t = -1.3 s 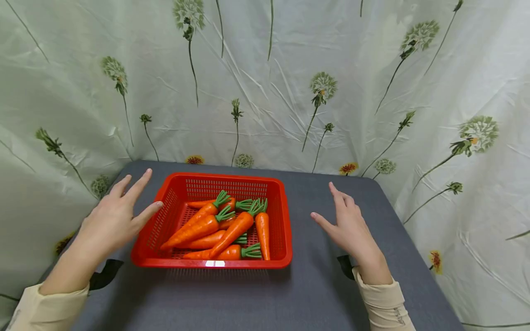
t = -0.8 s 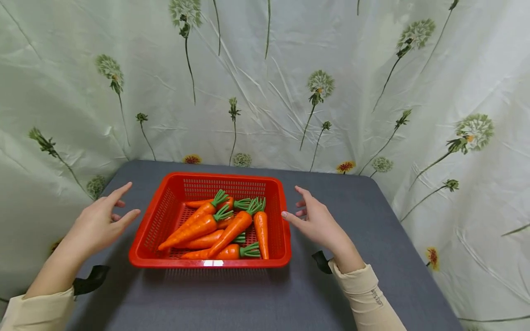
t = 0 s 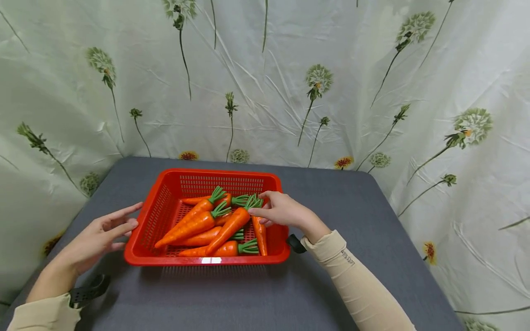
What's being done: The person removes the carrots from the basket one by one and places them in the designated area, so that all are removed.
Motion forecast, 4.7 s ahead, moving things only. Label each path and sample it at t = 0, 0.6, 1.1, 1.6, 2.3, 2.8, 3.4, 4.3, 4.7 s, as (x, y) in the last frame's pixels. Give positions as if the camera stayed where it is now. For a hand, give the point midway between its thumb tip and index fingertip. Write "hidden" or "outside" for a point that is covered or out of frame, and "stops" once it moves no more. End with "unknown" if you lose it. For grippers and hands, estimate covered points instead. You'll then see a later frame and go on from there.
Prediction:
orange toy carrot: (231, 228) (229, 229) (228, 229) (225, 227) (227, 228) (228, 227) (235, 220) (246, 209) (251, 201)
right hand: (250, 206) (243, 209) (239, 207) (234, 208) (232, 209) (233, 206) (236, 201) (244, 190) (250, 182)

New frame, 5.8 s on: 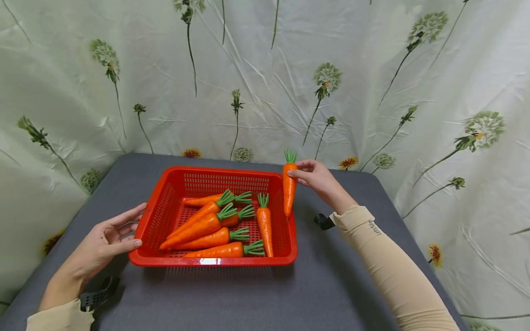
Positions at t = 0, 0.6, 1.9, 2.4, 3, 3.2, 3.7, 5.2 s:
orange toy carrot: (289, 187) (301, 187) (302, 203) (300, 203) (300, 203) (291, 206) stops
right hand: (290, 170) (301, 174) (301, 192) (299, 191) (300, 191) (301, 189) (308, 183) (260, 198)

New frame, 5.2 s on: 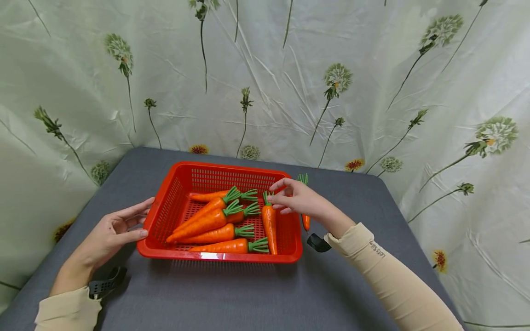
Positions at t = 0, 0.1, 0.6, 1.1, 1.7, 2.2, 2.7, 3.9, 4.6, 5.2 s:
orange toy carrot: (202, 225) (202, 225) (202, 225) (202, 225) (201, 225) (201, 224) (197, 221) (188, 212) (183, 207) (183, 206)
right hand: (267, 196) (262, 201) (240, 214) (222, 218) (216, 215) (214, 214) (208, 210) (195, 195) (192, 189) (189, 189)

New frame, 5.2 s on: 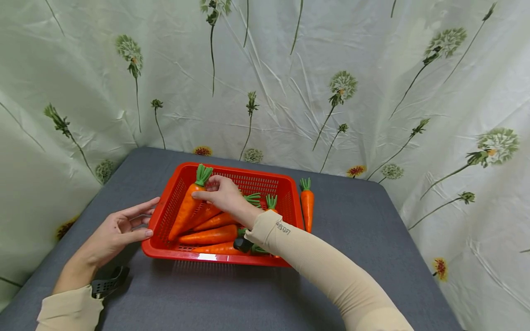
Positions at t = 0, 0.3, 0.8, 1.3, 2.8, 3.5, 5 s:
orange toy carrot: (187, 207) (187, 206) (202, 200) (221, 191) (276, 183) (296, 183) (328, 195)
right hand: (195, 190) (194, 188) (204, 179) (222, 170) (278, 163) (300, 164) (330, 177)

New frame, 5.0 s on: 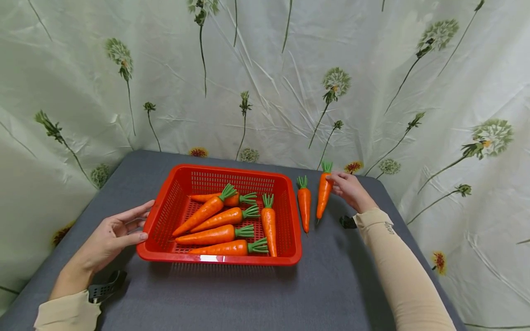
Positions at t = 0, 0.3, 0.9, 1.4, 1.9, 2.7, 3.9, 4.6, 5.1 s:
orange toy carrot: (324, 193) (321, 200) (316, 202) stops
right hand: (326, 175) (322, 183) (318, 188) (316, 192) (316, 192) (315, 190) (298, 175) (270, 172) (240, 189)

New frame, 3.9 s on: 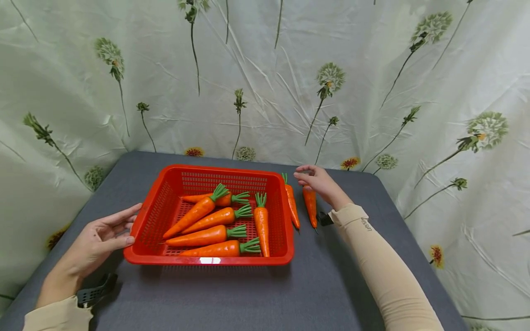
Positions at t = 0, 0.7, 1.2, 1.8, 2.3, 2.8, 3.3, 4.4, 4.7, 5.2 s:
right hand: (293, 173) (265, 170) (235, 188) (219, 200) (213, 201) (206, 204) (205, 198) (201, 198) (198, 198) (191, 200)

